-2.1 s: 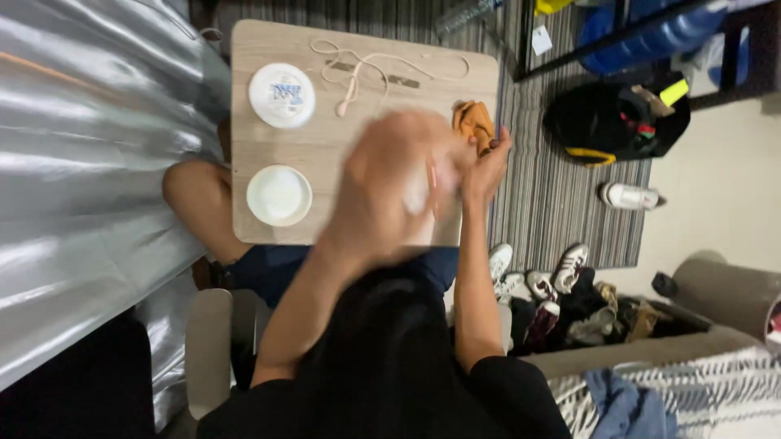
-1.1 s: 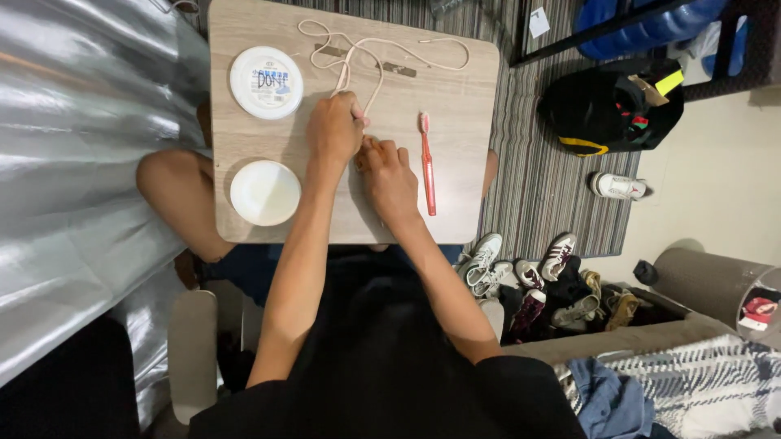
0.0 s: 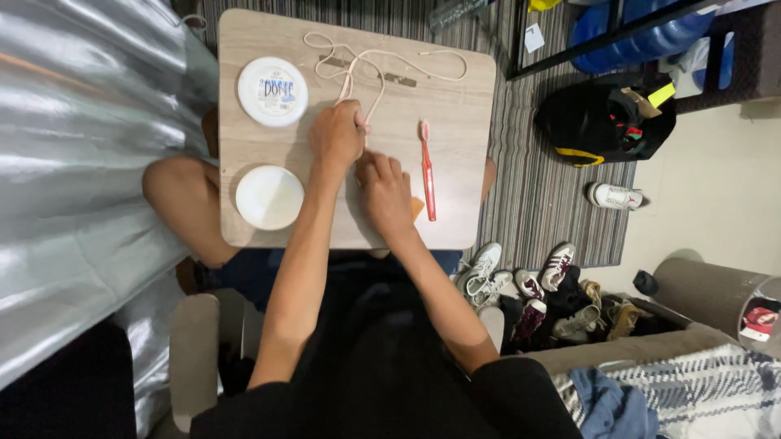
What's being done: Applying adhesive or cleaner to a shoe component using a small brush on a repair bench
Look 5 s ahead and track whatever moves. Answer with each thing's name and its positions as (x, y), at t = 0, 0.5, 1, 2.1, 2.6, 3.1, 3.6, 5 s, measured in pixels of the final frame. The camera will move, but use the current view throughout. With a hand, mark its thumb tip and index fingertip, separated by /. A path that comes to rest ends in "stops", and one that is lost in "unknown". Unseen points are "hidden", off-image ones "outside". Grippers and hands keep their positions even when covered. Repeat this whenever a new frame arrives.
orange cloth: (415, 206) (375, 224) (393, 198) (422, 227) (415, 214) (405, 201) (368, 218) (424, 212)
right hand: (365, 179)/(365, 175) (383, 229)/(378, 219) (367, 188)/(364, 173) (372, 195)/(368, 188) (366, 184)/(367, 169) (362, 169)/(361, 150) (372, 220)/(362, 210) (371, 185)/(371, 166)

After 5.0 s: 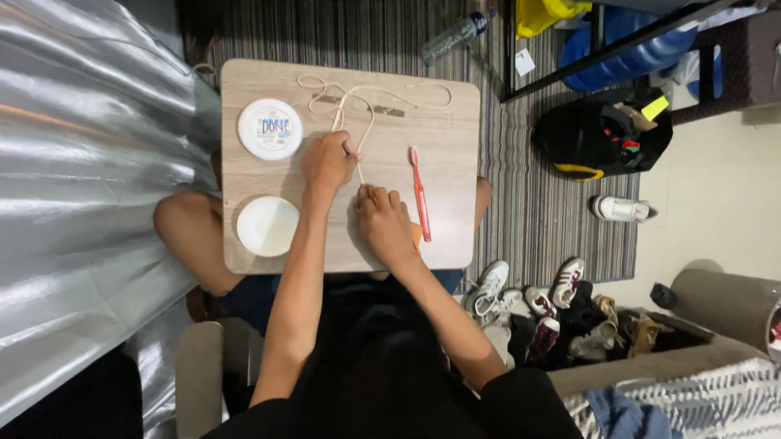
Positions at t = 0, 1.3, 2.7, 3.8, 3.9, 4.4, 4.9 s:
orange cloth: (415, 233) (385, 257) (458, 165) (446, 202) stops
red toothbrush: (420, 194) (420, 194) (420, 194) (418, 184) (414, 187) (362, 248) (345, 253)
open white round tub: (269, 226) (269, 226) (269, 226) (291, 226) (301, 226) (302, 240) (310, 250)
left hand: (354, 157)/(353, 156) (355, 157)/(353, 156) (331, 244)/(339, 251) (321, 246)/(248, 224) (329, 249)/(261, 220) (283, 264)/(275, 202) (292, 274)/(300, 202)
right hand: (363, 209)/(362, 191) (372, 274)/(371, 254) (453, 170)/(464, 155) (414, 204)/(420, 184) (414, 204)/(420, 182) (372, 260)/(360, 244) (359, 266)/(348, 254)

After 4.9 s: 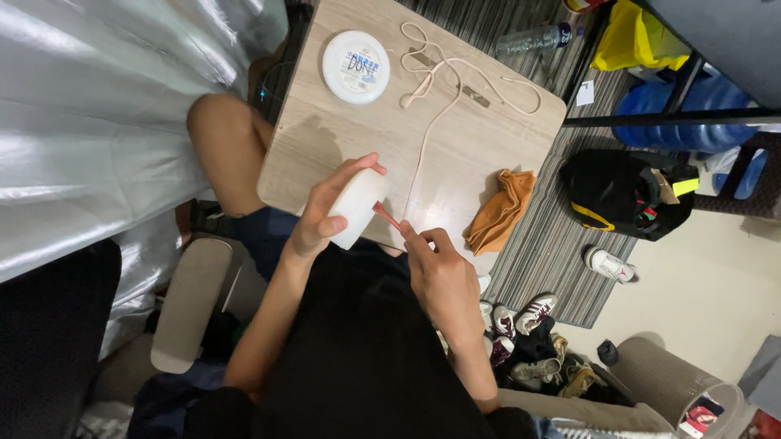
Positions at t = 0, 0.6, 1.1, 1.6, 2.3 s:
red toothbrush: (400, 227) (388, 246) (403, 233) (389, 245) (456, 220)
open white round tub: (358, 209) (362, 209) (368, 208) (364, 210) (323, 168)
left hand: (342, 229)/(370, 157) (353, 236)/(380, 158) (361, 234)/(389, 158) (355, 233)/(381, 161) (321, 181)/(290, 135)
right hand: (409, 245)/(401, 228) (400, 264)/(386, 248) (414, 255)/(403, 237) (402, 264)/(390, 254) (437, 247)/(439, 218)

